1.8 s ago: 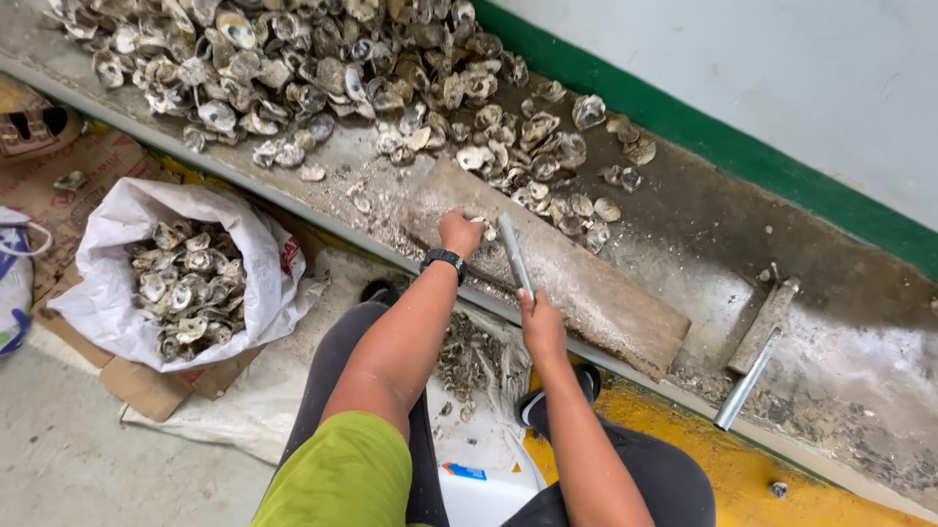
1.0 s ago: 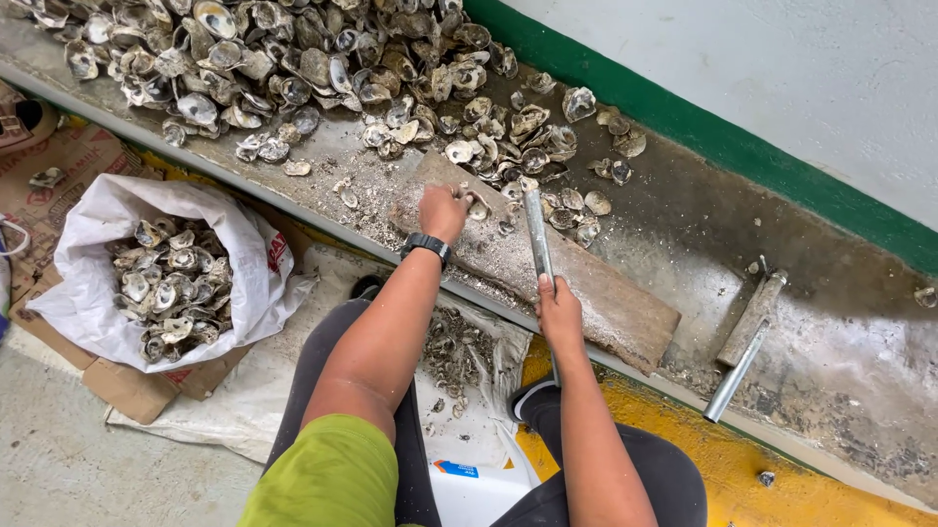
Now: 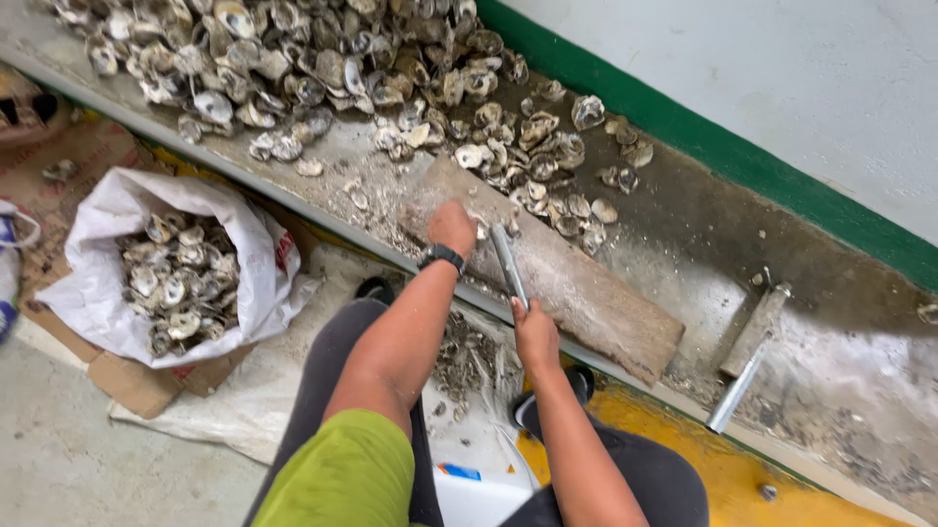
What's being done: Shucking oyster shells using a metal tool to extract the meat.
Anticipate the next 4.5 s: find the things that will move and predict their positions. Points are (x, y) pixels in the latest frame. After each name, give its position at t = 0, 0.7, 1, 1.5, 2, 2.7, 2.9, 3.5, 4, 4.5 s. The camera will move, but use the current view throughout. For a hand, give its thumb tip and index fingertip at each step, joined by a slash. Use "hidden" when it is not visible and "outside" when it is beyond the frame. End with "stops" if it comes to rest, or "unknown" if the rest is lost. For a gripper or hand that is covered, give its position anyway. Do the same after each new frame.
metal pipe tool with spike: (519, 296) (525, 292) (582, 273) (549, 299) (574, 331) (581, 313) (576, 310) (576, 304) (566, 302) (557, 295)
oyster shell: (479, 228) (478, 221) (485, 214) (492, 214) (349, 168) hidden hidden hidden hidden hidden
oyster shell: hidden hidden hidden hidden hidden hidden hidden (506, 176) (484, 228) (488, 234)
left hand: (474, 220)/(465, 216) (474, 220)/(470, 211) (479, 214)/(476, 209) (489, 213)/(488, 207) (352, 170)/(346, 159) (365, 180)/(358, 163) (498, 176)/(511, 171) (508, 172)/(507, 172) (472, 219)/(483, 216) (479, 228)/(487, 217)
right hand: (513, 299)/(522, 305) (515, 292)/(527, 308) (570, 275)/(569, 291) (560, 283)/(536, 290) (573, 316)/(554, 336) (589, 293)/(568, 307) (588, 286)/(563, 299) (588, 283)/(564, 294) (573, 283)/(553, 296) (555, 285)/(545, 299)

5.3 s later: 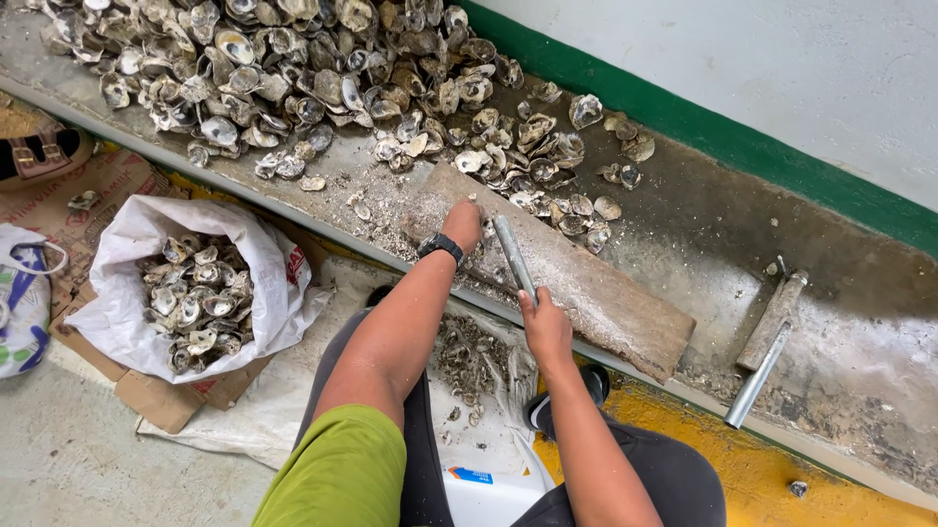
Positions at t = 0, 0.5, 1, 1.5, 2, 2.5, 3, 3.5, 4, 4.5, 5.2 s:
metal pipe tool with spike: (528, 293) (554, 292) (520, 369) (613, 299) (633, 297) (623, 293) (626, 292) (597, 285) (588, 285) stops
oyster shell: (482, 220) (461, 184) (259, 268) hidden hidden hidden hidden hidden hidden hidden hidden
oyster shell: hidden hidden hidden hidden hidden (561, 192) (548, 197) (498, 233) (506, 237) stops
left hand: (478, 228)/(480, 217) (467, 189)/(468, 188) (259, 259)/(253, 265) (413, 193)/(418, 177) (569, 221)/(577, 213) (551, 207)/(563, 203) (549, 191)/(553, 196) (491, 242)/(491, 234) (509, 241)/(504, 228) (507, 233)/(507, 225) (501, 233)/(505, 224)
right hand: (523, 291)/(539, 294) (562, 275)/(541, 294) (522, 339)/(506, 367) (629, 281)/(601, 294) (658, 278)/(628, 283) (648, 274)/(619, 281) (648, 273)/(620, 281) (605, 268)/(584, 280) (591, 268)/(575, 284) (584, 273)/(571, 288) (578, 275)/(571, 290)

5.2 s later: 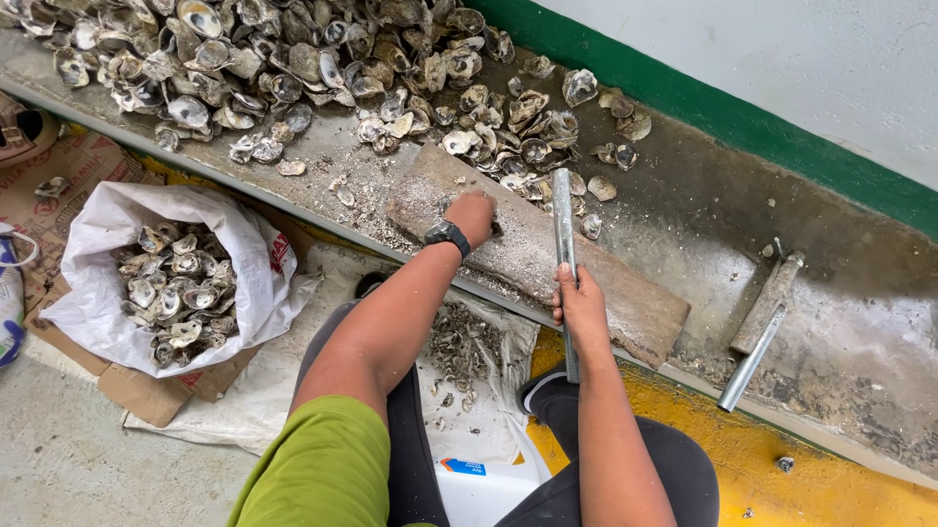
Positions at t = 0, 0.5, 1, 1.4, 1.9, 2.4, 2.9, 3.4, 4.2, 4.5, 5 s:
metal pipe tool with spike: (567, 272) (577, 274) (524, 283) (514, 278) (514, 283) (564, 269) (540, 272) (545, 266) (553, 277) (568, 277) (593, 263)
oyster shell: (494, 225) (488, 200) (481, 213) (476, 211) (476, 215) (480, 216) (479, 204) (476, 195) (307, 205) hidden hidden
left hand: (484, 221)/(489, 212) (486, 208)/(476, 206) (467, 208)/(460, 211) (474, 211)/(461, 212) (473, 218)/(465, 213) (471, 224)/(465, 217) (460, 200)/(471, 195) (470, 213)/(476, 198) (317, 214)/(310, 211) (186, 296)/(150, 299) (469, 200)/(471, 174)
right hand: (562, 265)/(555, 280) (577, 262)/(564, 277) (516, 278)/(528, 286) (527, 278)/(534, 254) (508, 282)/(515, 295) (565, 257)/(551, 279) (534, 267)/(535, 286) (540, 263)/(533, 280) (553, 261)/(540, 277) (563, 267)/(558, 284) (595, 249)/(581, 265)

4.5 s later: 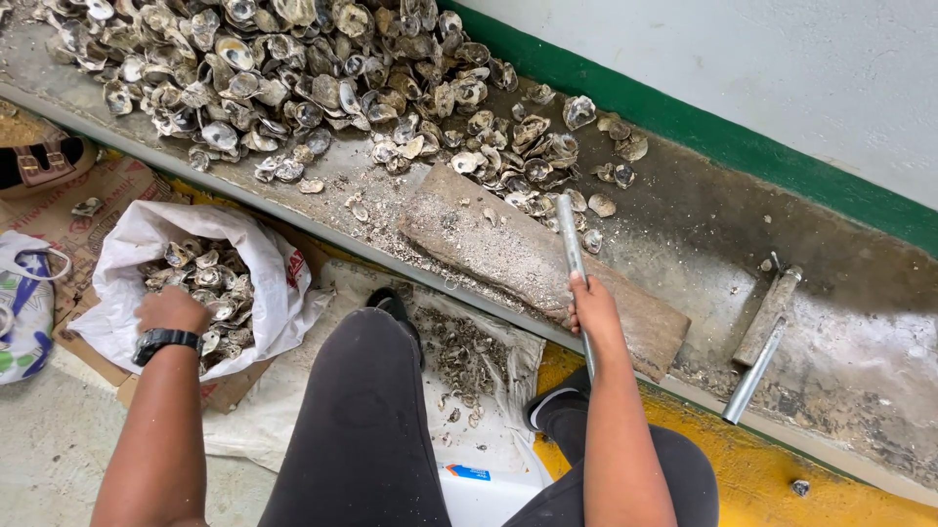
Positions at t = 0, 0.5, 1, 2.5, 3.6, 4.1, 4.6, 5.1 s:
metal pipe tool with spike: (579, 284) (603, 270) (606, 267) (567, 272) (523, 295) (540, 283) (536, 280) (576, 281)
oyster shell: hidden hidden hidden (480, 229) (480, 231) (474, 197) (481, 187) (480, 187)
left hand: (218, 300)/(186, 301) (484, 212)/(486, 187) (458, 217)/(463, 204) (470, 221)/(465, 223) (468, 225)/(453, 217) (479, 203)/(476, 202) (475, 190)/(474, 192) (474, 198)/(475, 190)
right hand: (574, 274)/(569, 291) (604, 257)/(591, 272) (611, 253)/(593, 267) (569, 258)/(554, 275) (517, 293)/(525, 305) (521, 283)/(543, 286) (522, 281)/(537, 283) (576, 270)/(563, 284)

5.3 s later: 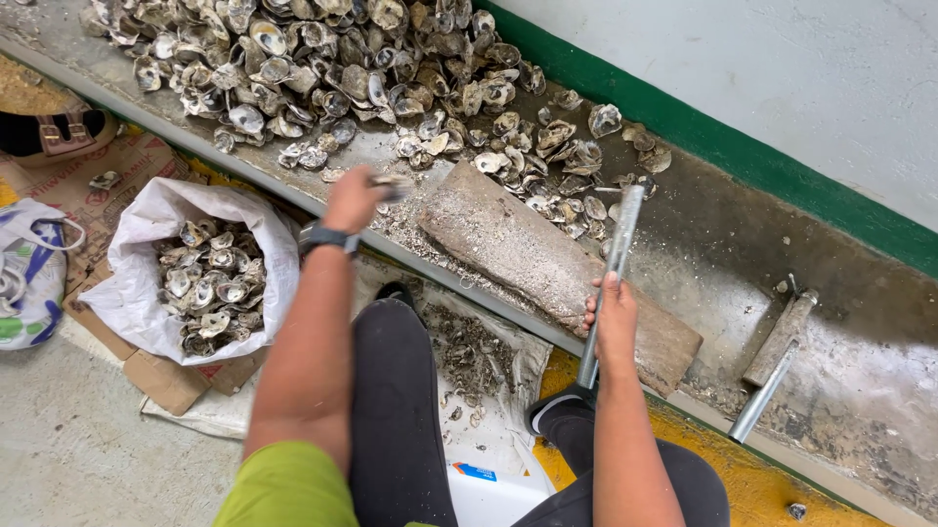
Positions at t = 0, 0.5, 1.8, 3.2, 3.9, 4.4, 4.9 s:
metal pipe tool with spike: (608, 284) (660, 285) (722, 303) (562, 300) (577, 296) (555, 302) (546, 293)
oyster shell: hidden hidden (590, 161) (516, 244) (513, 239) (514, 235) (509, 224)
left hand: (391, 188)/(388, 189) (276, 241)/(239, 229) (595, 197)/(588, 185) (500, 242)/(499, 238) (496, 225)/(498, 221) (494, 232)/(491, 226) (492, 230)/(493, 231)
right hand: (608, 274)/(589, 288) (655, 272)/(639, 281) (701, 298)/(695, 298) (552, 304)/(567, 309) (564, 310)/(575, 293) (546, 304)/(560, 310) (540, 306)/(560, 300)

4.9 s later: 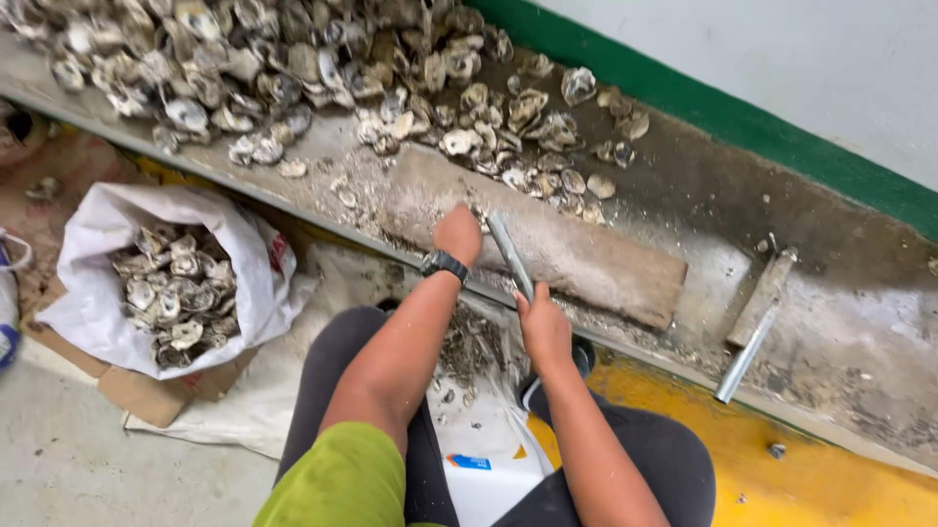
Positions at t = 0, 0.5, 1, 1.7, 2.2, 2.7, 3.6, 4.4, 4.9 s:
metal pipe tool with spike: (525, 287) (528, 292) (568, 278) (589, 289) (581, 284) (557, 290) (557, 285) (534, 303) (535, 299)
oyster shell: (482, 218) (484, 226) (491, 231) (502, 212) (500, 222) (489, 231) (489, 229) (494, 236) (499, 229)
left hand: (466, 226)/(467, 227) (470, 229)/(470, 231) (471, 228)/(471, 225) (486, 217)/(480, 209) (499, 228)/(503, 219) (488, 224)/(469, 212) (466, 232)/(468, 221) (474, 227)/(479, 220) (480, 229)/(483, 220)
right hand: (520, 301)/(540, 293) (521, 308)/(546, 303) (542, 290)/(547, 302) (574, 289)/(573, 291) (568, 281)/(566, 291) (547, 289)/(552, 303) (538, 294)/(545, 297) (526, 309)/(546, 309) (527, 305)/(548, 307)

